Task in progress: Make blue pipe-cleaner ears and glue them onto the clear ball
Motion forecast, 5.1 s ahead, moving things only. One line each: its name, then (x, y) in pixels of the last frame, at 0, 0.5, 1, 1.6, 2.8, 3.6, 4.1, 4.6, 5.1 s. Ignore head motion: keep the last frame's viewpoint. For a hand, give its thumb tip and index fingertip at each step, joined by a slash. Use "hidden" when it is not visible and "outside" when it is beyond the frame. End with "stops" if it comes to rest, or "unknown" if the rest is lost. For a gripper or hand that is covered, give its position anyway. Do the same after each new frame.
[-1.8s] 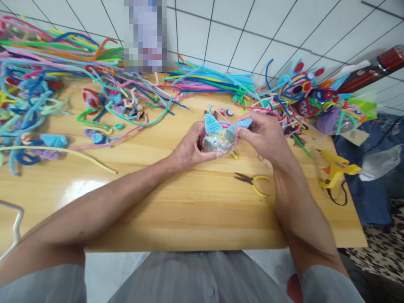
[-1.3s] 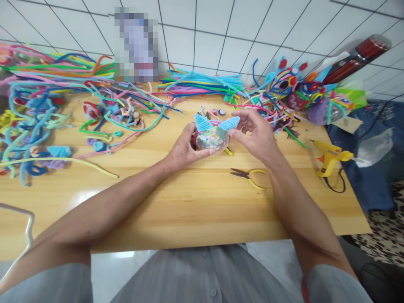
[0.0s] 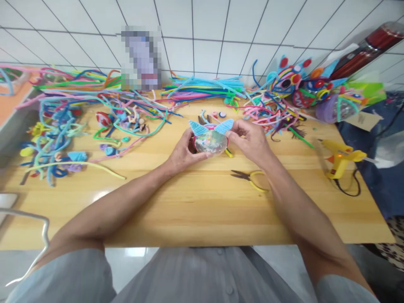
left hand: (213, 157)/(205, 131) (206, 119)/(205, 109) (209, 129)/(213, 130) (210, 131)/(214, 133) (210, 133)/(213, 137) (212, 131)/(214, 131) (212, 131)/(213, 132) (211, 132)/(214, 131) (213, 134)/(213, 136)
right hand: (227, 133)/(234, 138) (224, 132)/(229, 136) (224, 132)/(229, 137) (223, 137)/(229, 140) (223, 138)/(229, 143) (246, 119)/(235, 121) (262, 103)/(242, 116) (234, 127)/(232, 127) (221, 139)/(228, 143)

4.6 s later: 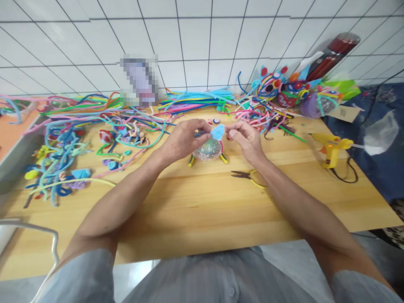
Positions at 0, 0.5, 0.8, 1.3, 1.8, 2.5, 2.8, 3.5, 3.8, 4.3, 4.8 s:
blue triangular pipe-cleaner ear: (218, 132) (219, 135) (218, 134) (219, 133) (217, 133) (220, 132) (220, 133) (217, 120) (217, 118) (214, 122) (213, 121)
yellow hot glue gun: (332, 146) (332, 146) (332, 146) (332, 146) (332, 146) (332, 146) (332, 146) (332, 146) (332, 146) (332, 146) (325, 139)
left hand: (208, 136)/(210, 135) (210, 138)/(210, 140) (209, 137)/(210, 139) (211, 133)/(208, 134) (208, 152)/(212, 130) (216, 138)/(213, 139) (216, 138)/(213, 140) (221, 129)/(208, 132) (219, 124)/(210, 129) (218, 127)/(211, 131) (216, 127)/(209, 132)
right hand: (228, 129)/(227, 130) (218, 141)/(225, 145) (220, 141)/(223, 141) (227, 131)/(225, 132) (262, 168)/(262, 174) (208, 156)/(220, 137) (209, 156)/(219, 136) (206, 163)/(218, 136) (207, 161)/(219, 127) (306, 167)/(318, 164) (311, 142)/(315, 146)

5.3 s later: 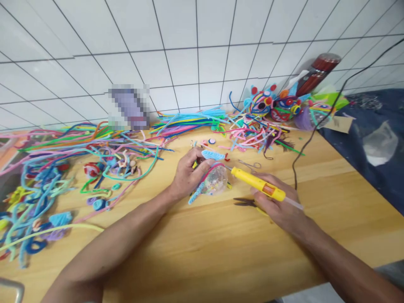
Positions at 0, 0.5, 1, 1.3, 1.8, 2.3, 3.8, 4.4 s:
yellow hot glue gun: (259, 184) (253, 183) (250, 188) (249, 190) (245, 196) (247, 192) (248, 191) (247, 194)
right hand: (256, 189)/(249, 180) (252, 189)/(245, 181) (249, 192)/(240, 184) (250, 192)/(242, 184) (249, 195)/(241, 187) (250, 192)/(242, 185) (250, 194)/(241, 186) (250, 196)/(240, 191)

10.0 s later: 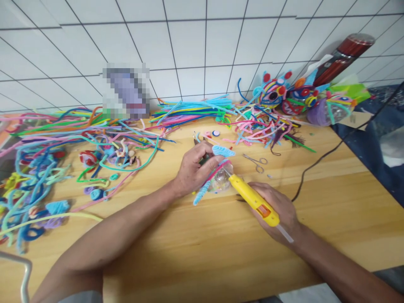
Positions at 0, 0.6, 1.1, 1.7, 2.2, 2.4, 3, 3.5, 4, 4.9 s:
clear plastic ball with pipe-cleaner trim: (220, 177) (216, 170) (210, 168) stops
blue triangular pipe-cleaner ear: (223, 151) (214, 139) (186, 107) (161, 95) (172, 102) (173, 103) (171, 102) (176, 107) (181, 108) (198, 129)
yellow hot glue gun: (254, 199) (261, 186) (294, 176) (271, 153) (267, 150) (265, 150) (265, 148) (280, 143) (283, 139) (361, 114)
left hand: (223, 158)/(217, 161) (217, 145)/(208, 151) (189, 115)/(180, 127) (156, 93)/(163, 124) (171, 99)/(171, 131) (172, 102)/(174, 133) (170, 101)/(173, 134) (176, 104)/(176, 134) (184, 111)/(178, 135) (196, 134)/(187, 147)
right hand: (252, 200)/(245, 190) (252, 189)/(251, 180) (266, 182)/(261, 173) (245, 164)/(238, 159) (243, 161)/(236, 157) (242, 161)/(235, 155) (241, 160)/(236, 155) (251, 153)/(249, 155) (252, 150)/(250, 151) (303, 129)/(288, 135)

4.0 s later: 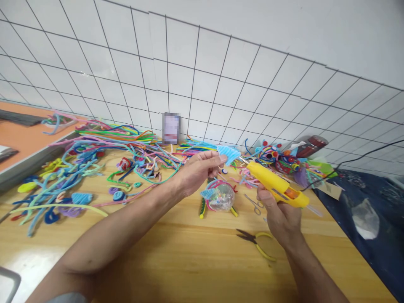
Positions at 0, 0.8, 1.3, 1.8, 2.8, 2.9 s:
blue triangular pipe-cleaner ear: (228, 154) (233, 166) (231, 168) (234, 175) (238, 179) (238, 178)
yellow hot glue gun: (277, 184) (310, 180) (328, 220) (321, 223) stops
left hand: (232, 157)/(218, 166) (234, 169)/(221, 174) (228, 174)/(218, 176) (234, 180)/(222, 183) (212, 158)/(205, 162) (202, 162)/(195, 166)
right hand: (258, 188)/(256, 189) (287, 181)/(280, 183) (316, 216)/(321, 226) (309, 209)/(307, 203) (239, 180)/(237, 180) (241, 179)/(239, 178)

